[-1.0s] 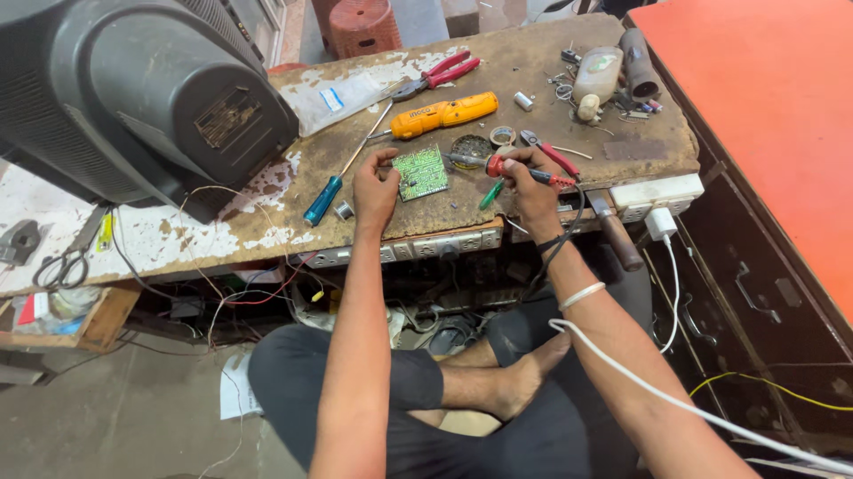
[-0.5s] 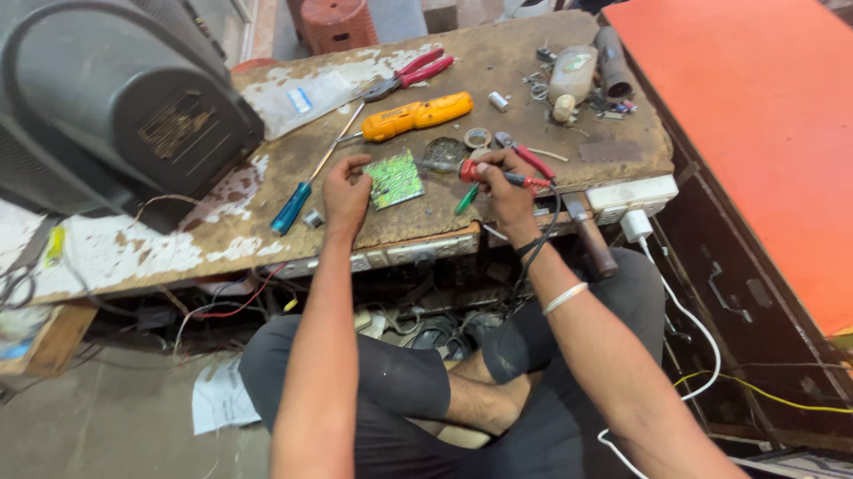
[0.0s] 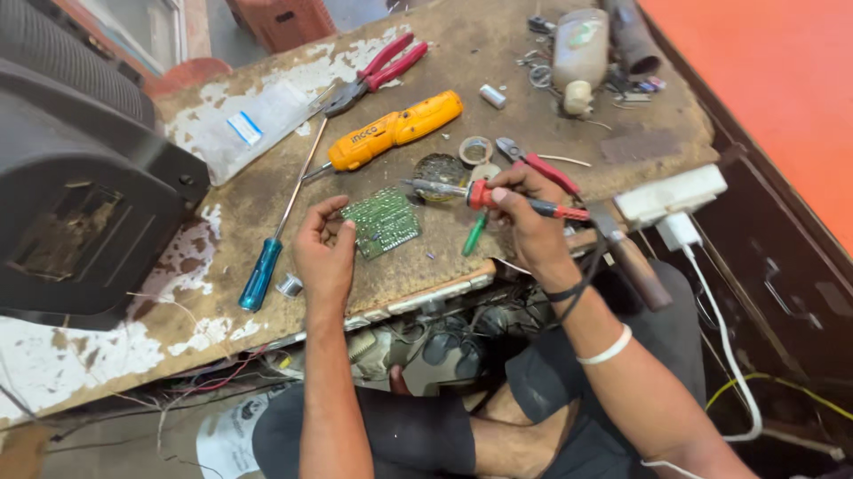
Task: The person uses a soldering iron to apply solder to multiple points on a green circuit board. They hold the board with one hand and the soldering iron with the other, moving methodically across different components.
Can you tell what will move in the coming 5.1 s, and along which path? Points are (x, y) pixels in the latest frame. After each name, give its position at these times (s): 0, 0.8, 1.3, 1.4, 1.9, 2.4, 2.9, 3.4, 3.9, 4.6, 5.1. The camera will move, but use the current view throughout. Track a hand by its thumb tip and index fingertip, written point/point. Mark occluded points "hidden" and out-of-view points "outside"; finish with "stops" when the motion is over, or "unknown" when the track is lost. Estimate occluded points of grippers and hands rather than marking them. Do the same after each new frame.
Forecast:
red and black soldering iron: (486, 196) (496, 192) (491, 190) (501, 206) (500, 213) (510, 208) (509, 211) (511, 210) (511, 210) (514, 212) (503, 219)
left hand: (354, 216)/(348, 192) (366, 224)/(357, 200) (365, 224)/(356, 201) (368, 224)/(358, 200) (365, 220)/(355, 197) (376, 223)/(347, 190) (453, 266)/(445, 256) (432, 268)/(440, 250) (350, 219)/(345, 210) (360, 210)/(360, 200) (377, 214)/(374, 201)
right hand: (498, 188)/(493, 182) (511, 187)/(506, 183) (511, 179)/(506, 178) (514, 199)/(510, 197) (512, 214)/(513, 205) (518, 212)/(525, 203) (519, 211)/(525, 203) (521, 212)/(527, 204) (523, 212)/(529, 204) (522, 213)/(532, 210) (507, 222)/(519, 216)

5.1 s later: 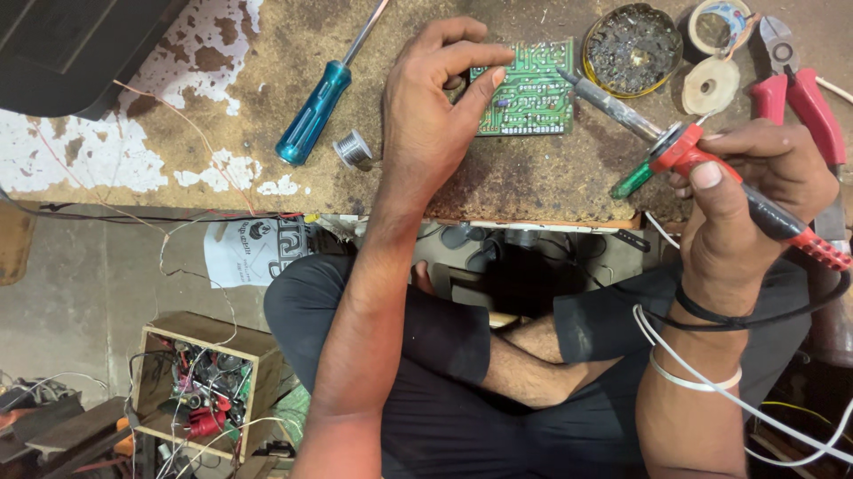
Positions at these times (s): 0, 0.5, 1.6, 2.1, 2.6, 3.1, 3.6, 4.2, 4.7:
red and black soldering iron: (690, 156) (687, 159) (658, 173) (652, 174) (641, 164) (664, 166) (709, 101) (690, 165) (675, 171)
green circuit board: (524, 89) (521, 89) (540, 106) stops
left hand: (498, 73)/(504, 50) (489, 69)/(492, 52) (516, 98)/(516, 87) stops
right hand: (702, 166)/(713, 160) (703, 167)/(715, 164) (658, 184)/(678, 168) (642, 179)/(665, 167) (631, 172)/(646, 155) (666, 174)/(676, 161) (701, 119)/(732, 104) (696, 179)/(721, 158) (674, 187)/(698, 170)

